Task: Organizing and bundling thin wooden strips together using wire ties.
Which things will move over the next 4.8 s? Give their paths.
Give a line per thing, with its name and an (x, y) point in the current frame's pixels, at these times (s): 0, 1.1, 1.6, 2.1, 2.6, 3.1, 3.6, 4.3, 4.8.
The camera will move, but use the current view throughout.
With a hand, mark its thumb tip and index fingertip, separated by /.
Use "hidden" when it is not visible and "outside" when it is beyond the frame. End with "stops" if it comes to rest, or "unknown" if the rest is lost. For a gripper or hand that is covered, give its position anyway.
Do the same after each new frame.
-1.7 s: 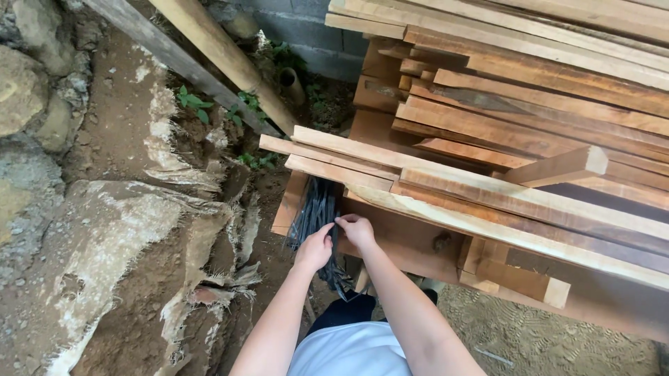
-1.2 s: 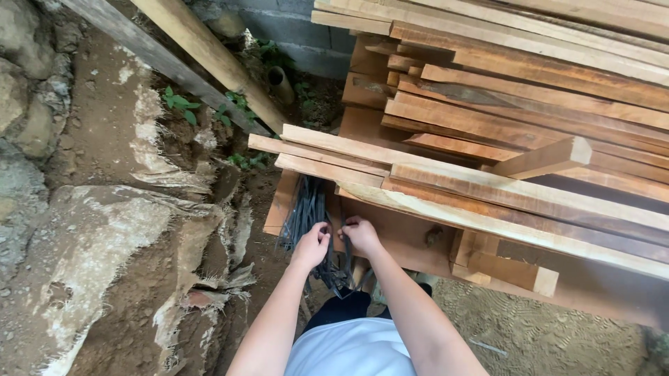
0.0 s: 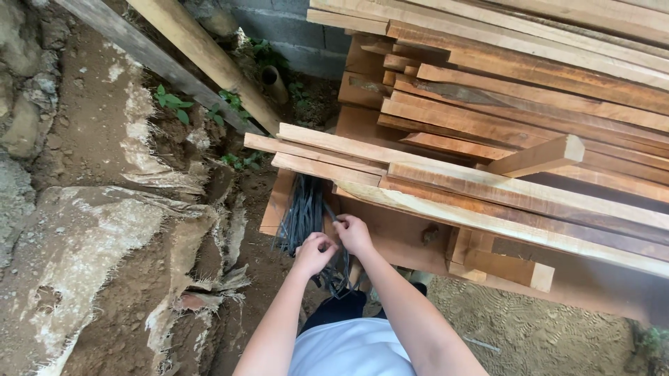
dark tie strip: (337, 221) (459, 167) (446, 154) (462, 210) (460, 217) (473, 214) (460, 196) (458, 165) (446, 169)
left hand: (335, 247)/(333, 248) (337, 230)/(336, 232) (400, 197)/(401, 207) (395, 212)/(406, 200) (402, 217)/(410, 207) (416, 223)/(425, 212) (424, 233)/(433, 238) (482, 188)/(480, 181) (452, 169)/(466, 176)
right hand: (333, 225)/(336, 221) (463, 165)/(459, 163) (445, 156)/(447, 152) (416, 141)/(419, 161) (407, 155)/(415, 167) (491, 200)/(471, 188) (489, 181)/(481, 177) (453, 151)/(463, 174) (468, 172)/(459, 168)

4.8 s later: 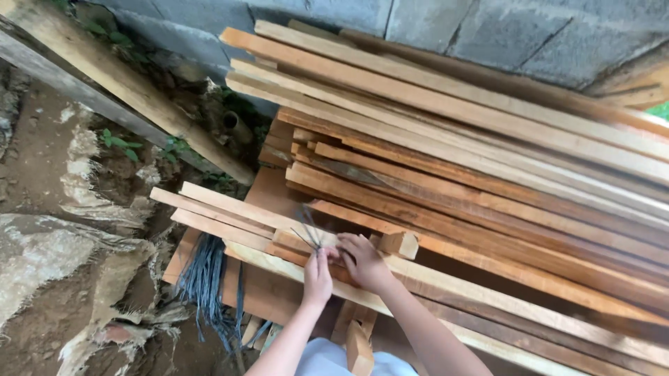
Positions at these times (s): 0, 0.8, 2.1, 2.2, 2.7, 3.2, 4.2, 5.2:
dark tie strip: (322, 249) (316, 247) (351, 245) stops
left hand: (323, 251)/(339, 257) (339, 270)/(341, 255) (361, 235)/(358, 238) (358, 232)/(354, 240) (355, 246)/(351, 238) (353, 250)/(348, 248) (349, 245)/(347, 248) (348, 242)/(345, 245)
right hand: (344, 253)/(338, 247) (323, 255)/(323, 263) (348, 252)/(350, 256) (350, 251)/(350, 257) (356, 237)/(354, 245) (352, 232)/(354, 244) (358, 247)/(354, 248) (353, 249)/(350, 244)

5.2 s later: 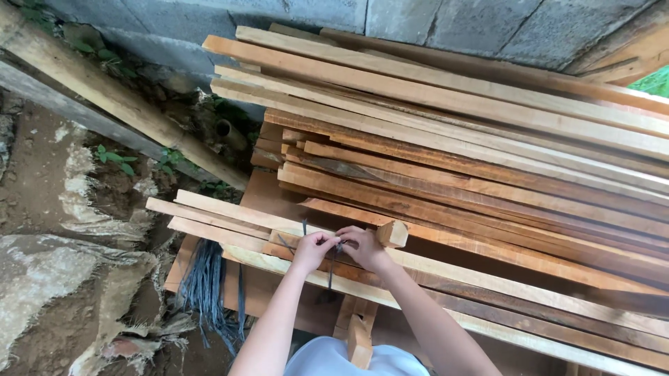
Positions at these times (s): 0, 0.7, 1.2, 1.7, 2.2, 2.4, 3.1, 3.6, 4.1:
left hand: (338, 241)/(335, 244) (338, 245)/(339, 261) (336, 250)/(334, 266) (344, 223)/(347, 233) (339, 247)/(339, 261) (345, 238)/(345, 254) (334, 236)/(336, 241) (336, 241)/(333, 253) (338, 241)/(334, 256)
right hand: (342, 248)/(339, 243) (345, 219)/(340, 232) (341, 216)/(343, 228) (346, 217)/(346, 224) (339, 239)/(348, 226) (341, 232)/(348, 229) (344, 218)/(335, 228) (343, 216)/(344, 225) (343, 211)/(345, 221)

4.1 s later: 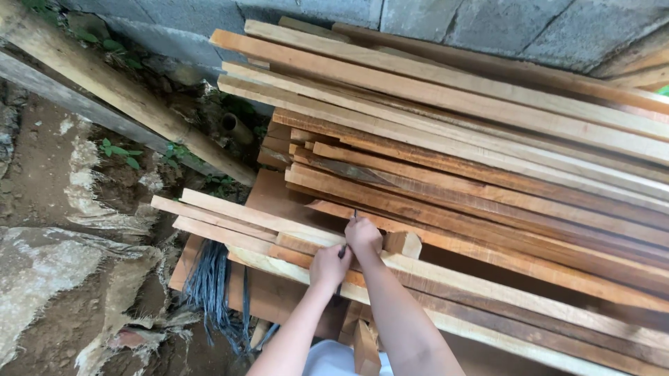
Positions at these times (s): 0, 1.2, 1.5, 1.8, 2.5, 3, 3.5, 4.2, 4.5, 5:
left hand: (349, 251)/(344, 266) (348, 253)/(340, 263) (347, 252)/(344, 263) (347, 253)/(345, 266) (346, 257)/(340, 263) (351, 259)/(341, 266) (350, 261)/(344, 269) (330, 192)/(340, 203) (356, 199)/(348, 212) (343, 240)/(343, 243)
right hand: (353, 218)/(355, 227) (353, 236)/(352, 238) (356, 222)/(351, 227) (347, 228)/(344, 232) (354, 222)/(356, 237) (351, 241)/(352, 241) (357, 223)/(354, 225) (342, 232)/(342, 235) (351, 229)/(345, 235) (358, 228)/(352, 236)

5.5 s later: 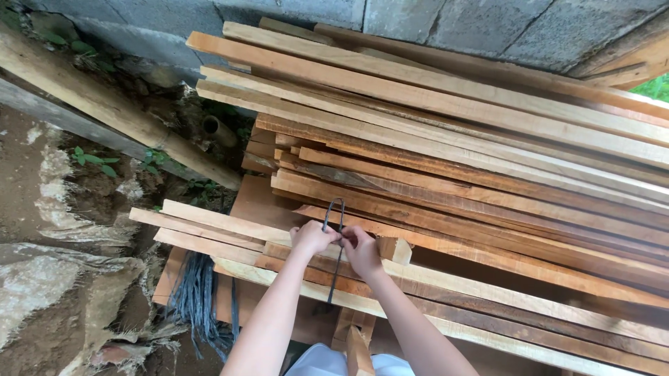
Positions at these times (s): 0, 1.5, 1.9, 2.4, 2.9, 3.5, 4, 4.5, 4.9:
left hand: (336, 237)/(338, 240) (338, 236)/(338, 237) (328, 229)/(328, 233) (331, 226)/(330, 228) (336, 231)/(334, 232) (341, 238)/(337, 238) (339, 237)/(336, 236) (338, 237)/(336, 236) (339, 289)/(324, 259)
right hand: (343, 241)/(344, 233) (347, 242)/(342, 229) (351, 255)/(345, 253) (352, 255)/(348, 237) (343, 217)/(339, 225) (343, 212)/(338, 216) (350, 206)/(342, 216) (334, 209)/(337, 211) (337, 304)/(352, 261)

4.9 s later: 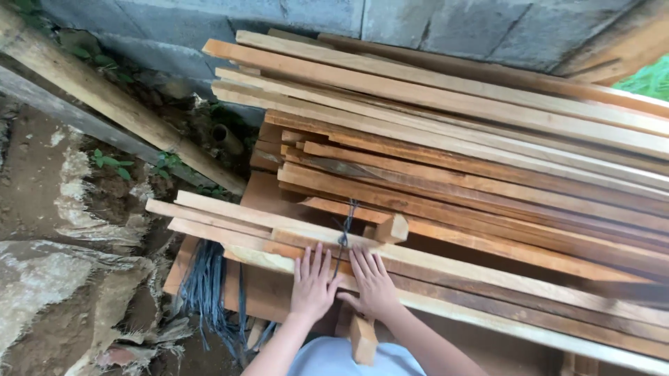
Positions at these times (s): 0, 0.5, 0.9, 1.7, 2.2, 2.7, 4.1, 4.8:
dark tie strip: hidden hidden hidden hidden (222, 273) (221, 268) (551, 310) (551, 290)
left hand: (343, 277)/(328, 249) (352, 288)/(331, 254) (344, 290)/(327, 258) (215, 278)/(208, 271) (216, 278)/(217, 276) (226, 283)/(229, 279) (501, 321)/(510, 286) (486, 331)/(509, 287)
right hand: (340, 291)/(355, 250) (347, 301)/(354, 256) (343, 300)/(350, 254) (232, 302)/(245, 293) (226, 266)/(234, 263) (223, 275)/(222, 280) (567, 337)/(562, 332) (561, 312)/(561, 309)

